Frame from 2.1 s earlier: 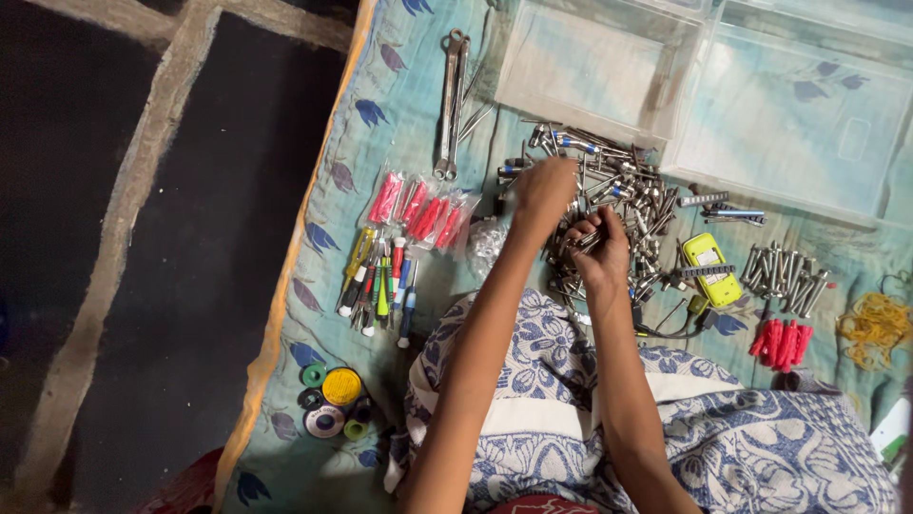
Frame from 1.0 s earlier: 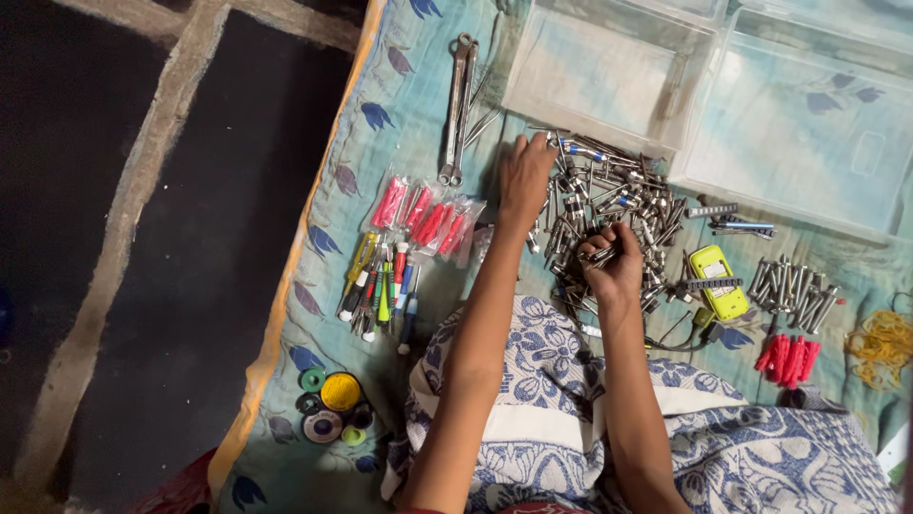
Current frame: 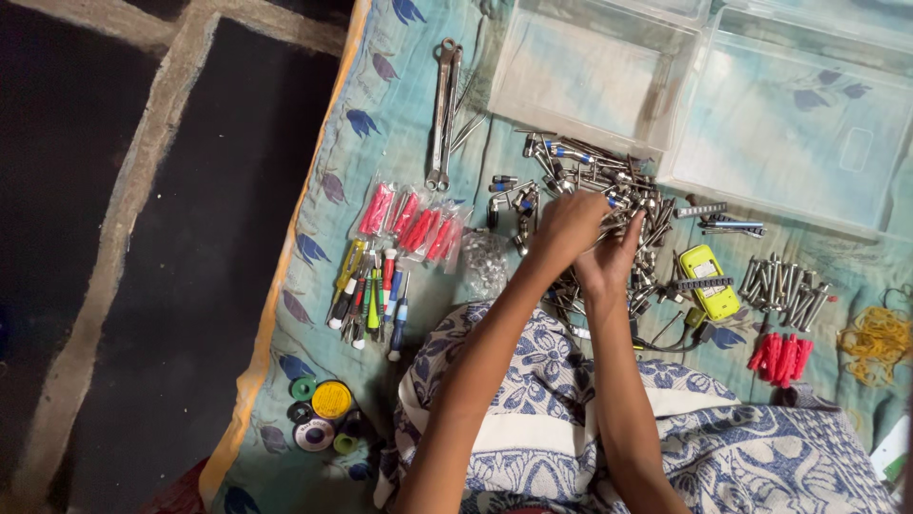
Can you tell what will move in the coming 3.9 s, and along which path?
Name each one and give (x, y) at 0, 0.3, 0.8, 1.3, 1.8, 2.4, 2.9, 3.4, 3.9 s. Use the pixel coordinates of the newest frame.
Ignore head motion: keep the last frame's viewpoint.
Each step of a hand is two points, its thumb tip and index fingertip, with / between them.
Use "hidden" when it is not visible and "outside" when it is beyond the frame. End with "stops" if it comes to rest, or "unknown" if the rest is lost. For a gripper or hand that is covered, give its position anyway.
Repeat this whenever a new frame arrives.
bunch of long metal screws: (611, 228) (615, 226) (624, 222) (633, 218) (634, 199) (606, 196) (577, 195) (567, 200) (574, 208)
left hand: (594, 219)/(595, 223) (609, 218)/(601, 227) (607, 226)/(605, 220) (628, 194)/(598, 190) (603, 181)/(607, 191) (582, 181)/(607, 185) (551, 188)/(613, 176) (536, 184)/(580, 189) (542, 173)/(573, 194)
right hand: (642, 216)/(601, 203) (618, 206)/(606, 212) (621, 194)/(606, 201) (675, 198)/(655, 202) (617, 190)/(620, 186) (592, 198)/(608, 173) (536, 205)/(583, 166) (540, 217)/(580, 185) (584, 208)/(582, 191)

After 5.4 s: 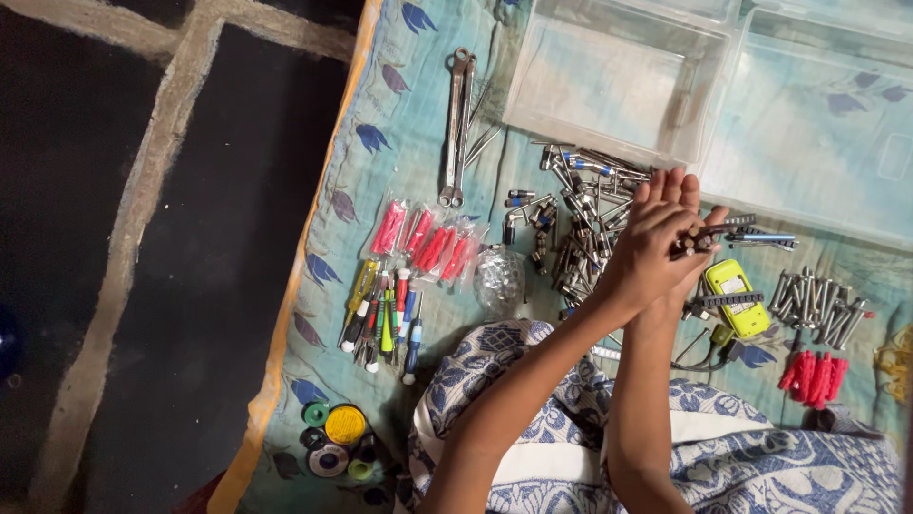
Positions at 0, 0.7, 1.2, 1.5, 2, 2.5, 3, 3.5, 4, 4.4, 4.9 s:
bunch of long metal screws: (688, 243) (687, 247) (483, 196) (494, 193) (496, 191) (519, 177) (491, 179) (522, 182) (534, 186) (531, 194) (534, 196)
left hand: (721, 250)/(698, 225) (715, 250)/(688, 181) (484, 150)/(486, 180) (493, 151)/(496, 179) (500, 151)/(499, 178) (556, 157)/(554, 171) (512, 150)/(516, 169) (545, 160)/(541, 183) (559, 169)/(555, 186) (548, 166)/(552, 177) (551, 173)/(553, 185)
right hand: (729, 215)/(688, 178) (735, 211)/(693, 171) (626, 162)/(617, 154) (562, 151)/(558, 144) (561, 152)/(561, 150) (561, 169)/(554, 175) (553, 169)/(562, 185) (562, 180)/(558, 191) (596, 196)/(585, 184) (616, 173)/(615, 154) (615, 166)/(612, 167)

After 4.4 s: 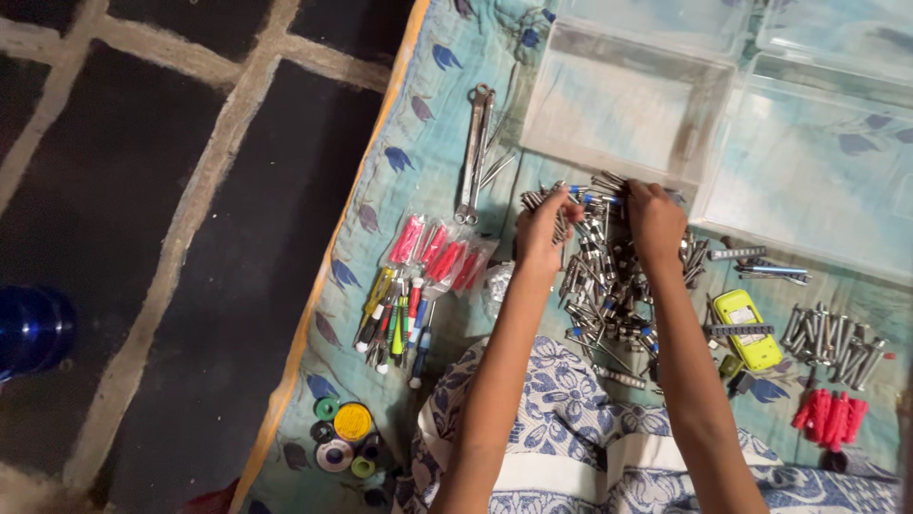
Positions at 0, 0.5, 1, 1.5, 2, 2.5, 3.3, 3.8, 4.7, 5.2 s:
bunch of long metal screws: (548, 213) (552, 216) (573, 224) (595, 234) (586, 239) (597, 244) (579, 240) (602, 250) (609, 253) (615, 253)
left hand: (564, 187)/(569, 198) (568, 195)/(571, 206) (601, 204)/(595, 214) (637, 222)/(608, 246) (607, 218)/(598, 230) (607, 217)/(602, 231) (590, 209)/(591, 225) (622, 228)/(616, 240) (629, 227)/(619, 245) (635, 229)/(631, 245)
right hand: (633, 198)/(632, 180) (634, 192)/(632, 193) (618, 204)/(626, 216) (622, 242)/(627, 245) (618, 239)/(612, 252) (642, 237)/(623, 247) (625, 267)/(627, 259) (639, 243)/(646, 241) (635, 252)/(636, 248) (636, 253)/(640, 250)

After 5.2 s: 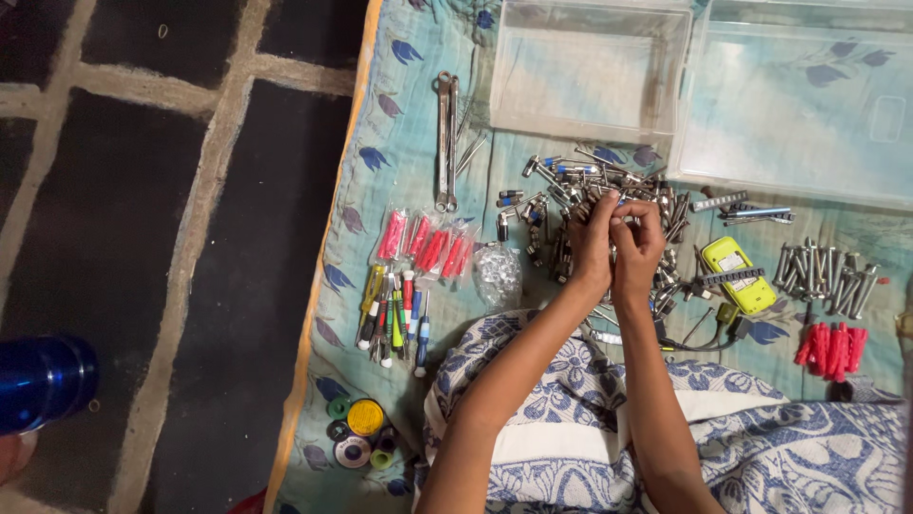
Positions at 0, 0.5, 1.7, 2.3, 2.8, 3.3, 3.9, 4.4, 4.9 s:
bunch of long metal screws: (596, 224) (605, 228) (606, 228) (657, 264) (740, 331) (874, 334) (836, 321) (751, 321) (748, 324)
left hand: (612, 197)/(612, 214) (608, 195)/(614, 212) (613, 195)/(613, 213) (695, 269)/(687, 264) (787, 386)/(774, 327) outside/(910, 331) (874, 337)/(843, 313) (758, 344)/(747, 343) (755, 338)/(727, 325)
right hand: (615, 221)/(618, 217) (654, 225)/(651, 206) (658, 208)/(622, 195) (691, 255)/(667, 243) (776, 303)/(739, 295) (892, 337)/(865, 320) (850, 327)/(827, 314) (769, 350)/(775, 348) (773, 349)/(777, 347)

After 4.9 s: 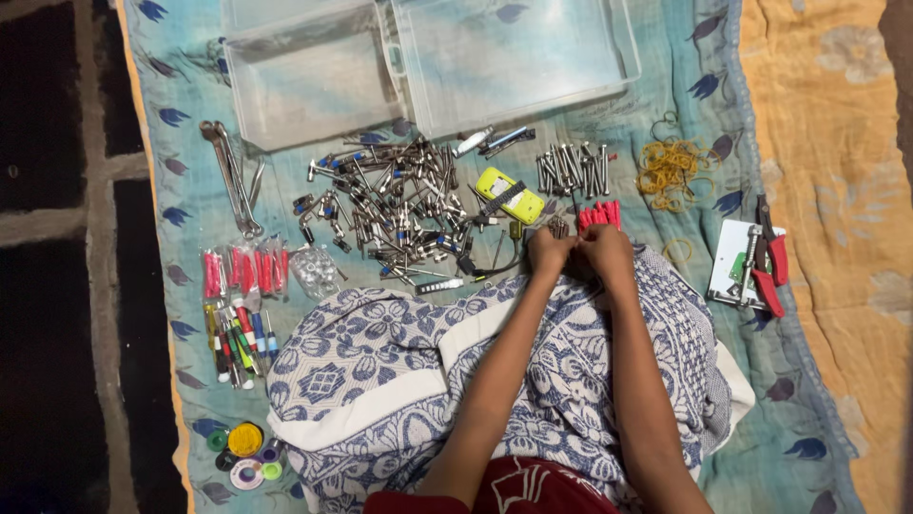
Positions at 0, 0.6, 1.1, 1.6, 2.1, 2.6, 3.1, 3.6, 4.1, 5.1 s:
bunch of long metal screws: (561, 231) (558, 230) (555, 235) (556, 235) (556, 234) (559, 232) (559, 234) (550, 240) (539, 248) (539, 248)
black cables with yellow-green connectors: (504, 253) (504, 253) (504, 253) (504, 253) (498, 246) (499, 246) (428, 212) (443, 241) (426, 257) (410, 257)
left hand: (576, 240)/(556, 239) (558, 243)/(560, 240) (552, 247)/(539, 242) (556, 262)/(541, 259) (531, 249)/(527, 246) (507, 265)/(493, 251) (431, 229)/(435, 235) (431, 234)/(434, 250) (438, 271)/(441, 274) (428, 248)/(431, 237)
right hand: (577, 244)/(583, 241) (569, 247)/(570, 237) (577, 245)/(573, 228) (583, 228)/(578, 221) (574, 230)/(578, 227) (571, 228)/(580, 226) (570, 227)/(581, 228) (507, 230)/(496, 197) (453, 265)/(439, 255) (427, 252)/(427, 242)

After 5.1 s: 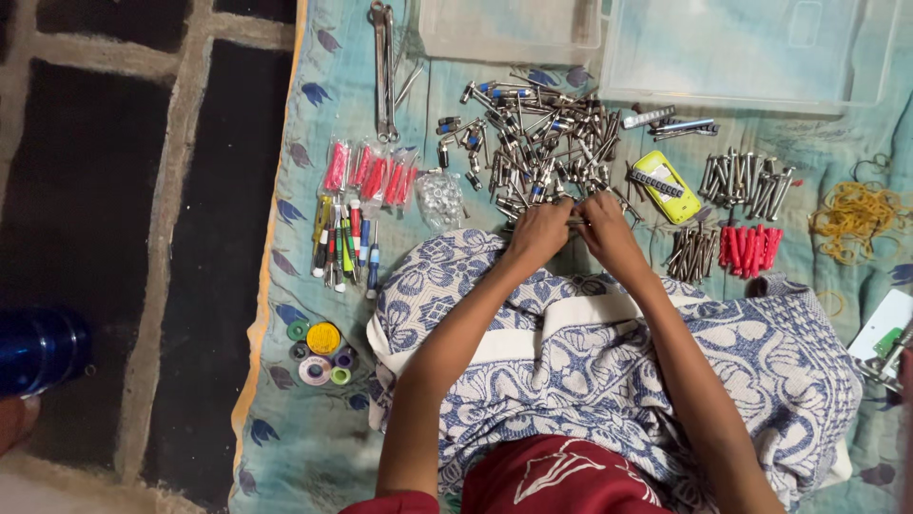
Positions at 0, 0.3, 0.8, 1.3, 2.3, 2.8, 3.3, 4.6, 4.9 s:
black cables with yellow-green connectors: (575, 223) (584, 236) (579, 228) (536, 202) (339, 89) stops
silver screwdriver bit strip: (648, 116) (648, 116) (648, 116) (648, 116) (648, 116) (648, 116) (640, 148) (576, 197) hidden
left hand: (561, 219)/(566, 209) (561, 217)/(566, 212) (582, 219)/(581, 204) (546, 184)/(524, 172) (367, 129)/(362, 124) (420, 91)/(413, 75) (620, 164)/(624, 145) (566, 216)/(562, 218) (588, 246)/(587, 234)
right hand: (576, 224)/(582, 214) (580, 242)/(572, 231) (592, 227)/(584, 228) (564, 178)/(560, 185) (372, 99)/(381, 92) (578, 126)/(576, 122) (685, 167)/(691, 146) (574, 221)/(589, 195) (611, 225)/(610, 232)

